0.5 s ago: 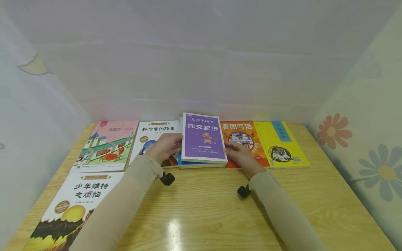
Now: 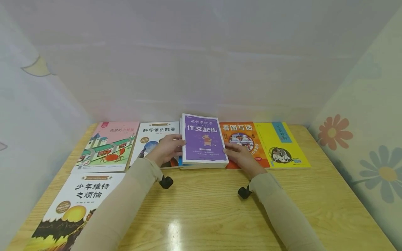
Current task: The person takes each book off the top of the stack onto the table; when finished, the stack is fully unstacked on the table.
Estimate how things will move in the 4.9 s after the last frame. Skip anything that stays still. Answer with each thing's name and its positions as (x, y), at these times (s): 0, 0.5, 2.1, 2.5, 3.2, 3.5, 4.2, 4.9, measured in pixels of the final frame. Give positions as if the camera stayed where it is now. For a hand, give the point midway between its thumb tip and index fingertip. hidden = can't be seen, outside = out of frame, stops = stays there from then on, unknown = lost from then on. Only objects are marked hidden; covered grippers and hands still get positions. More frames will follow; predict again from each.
purple book: (203, 139) (194, 137) (150, 209) (151, 211) (145, 208) (144, 208) (148, 211) (148, 211)
left hand: (179, 138) (168, 137) (117, 211) (117, 216) (114, 209) (114, 200) (164, 145) (174, 139)

